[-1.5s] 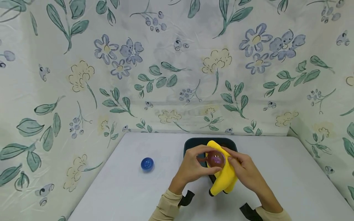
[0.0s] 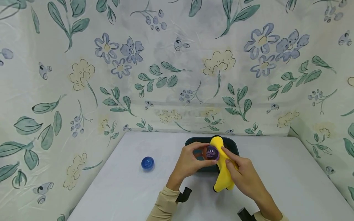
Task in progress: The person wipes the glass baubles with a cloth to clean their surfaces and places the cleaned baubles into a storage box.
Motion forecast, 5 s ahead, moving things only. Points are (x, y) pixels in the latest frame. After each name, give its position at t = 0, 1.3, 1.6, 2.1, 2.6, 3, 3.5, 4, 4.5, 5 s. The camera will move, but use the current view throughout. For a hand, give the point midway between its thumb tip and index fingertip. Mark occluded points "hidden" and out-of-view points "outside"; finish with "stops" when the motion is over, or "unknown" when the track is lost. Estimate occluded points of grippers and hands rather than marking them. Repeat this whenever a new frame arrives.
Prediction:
purple glass ball: (211, 153) (215, 163) (213, 160) (210, 154) (208, 153) (209, 152) (212, 156) (214, 160) stops
yellow cloth: (223, 167) (225, 173) (221, 174) (219, 173) (220, 172) (222, 170) (222, 166) (223, 166) (227, 170) (226, 173)
left hand: (203, 152) (208, 162) (206, 158) (202, 151) (201, 150) (201, 150) (205, 156) (208, 160) stops

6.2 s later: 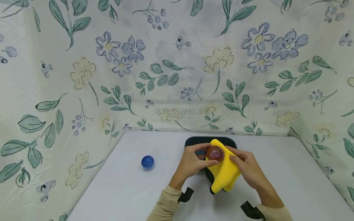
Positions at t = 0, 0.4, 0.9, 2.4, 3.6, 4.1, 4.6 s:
purple glass ball: (215, 154) (216, 151) (215, 146) (219, 151) (220, 155) stops
yellow cloth: (225, 168) (227, 164) (236, 157) (256, 147) (255, 149) (254, 148) (250, 148)
left hand: (206, 151) (205, 149) (203, 146) (208, 150) (209, 154) (204, 150) (186, 142)
right hand: (217, 150) (221, 147) (234, 141) (259, 134) (256, 135) (256, 134) (252, 134)

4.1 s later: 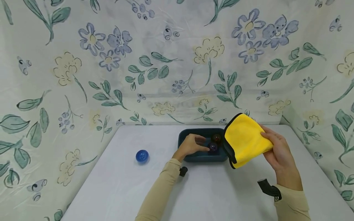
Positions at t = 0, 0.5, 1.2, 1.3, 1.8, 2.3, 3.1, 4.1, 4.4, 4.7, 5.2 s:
blue glass ball: (142, 156) (142, 156) (142, 156) (142, 156) (142, 157) (141, 156) (145, 157) (163, 146) (172, 144) (178, 143) (190, 144)
yellow cloth: (245, 140) (242, 140) (239, 142) (239, 141) (238, 143) (237, 144) (236, 144) (231, 146) (229, 147) (226, 148) (221, 149)
left hand: (197, 144) (178, 136) (133, 140) (132, 143) (134, 151) (135, 154) (138, 155) (155, 145) (163, 143) (169, 142) (181, 143)
right hand: (247, 126) (244, 126) (240, 127) (240, 127) (238, 128) (237, 128) (235, 129) (229, 131) (226, 132) (224, 133) (219, 134)

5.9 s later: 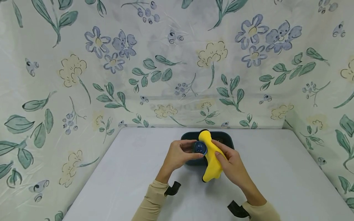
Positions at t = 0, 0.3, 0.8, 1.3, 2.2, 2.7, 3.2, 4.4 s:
blue glass ball: (200, 149) (201, 150) (205, 153) (207, 155) (201, 147) (199, 148) (200, 150) (206, 156)
yellow cloth: (213, 157) (212, 155) (214, 156) (217, 163) (211, 164) (211, 162) (212, 158) (217, 165)
left hand: (190, 147) (191, 148) (197, 152) (198, 154) (192, 145) (190, 146) (192, 150) (198, 155)

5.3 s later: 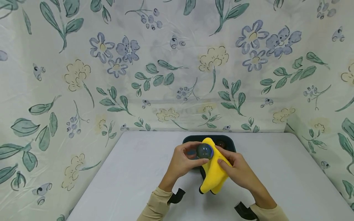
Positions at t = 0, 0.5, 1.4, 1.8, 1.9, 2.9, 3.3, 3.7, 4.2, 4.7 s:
blue glass ball: (205, 152) (203, 152) (205, 156) (207, 159) (208, 160) (203, 152) (200, 149) (199, 148) (199, 151) (204, 157)
left hand: (196, 150) (194, 149) (197, 156) (200, 158) (200, 158) (195, 151) (192, 146) (191, 145) (191, 150) (197, 158)

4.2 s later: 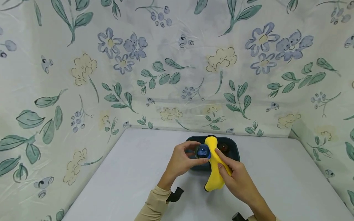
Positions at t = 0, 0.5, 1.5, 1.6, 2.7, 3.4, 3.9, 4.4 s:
blue glass ball: (203, 152) (209, 158) (209, 157) (209, 155) (203, 152) (208, 158) (211, 160) (212, 160)
yellow cloth: (215, 165) (219, 164) (217, 171) (217, 171) (217, 165) (219, 164) (222, 167) (222, 170)
left hand: (195, 151) (201, 159) (201, 156) (200, 153) (196, 151) (200, 156) (205, 159) (204, 158)

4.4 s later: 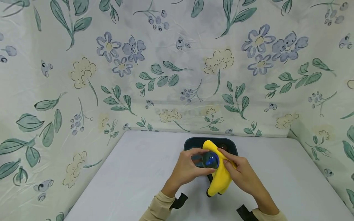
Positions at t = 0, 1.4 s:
blue glass ball: (210, 161) (204, 151)
left hand: (203, 159) (196, 148)

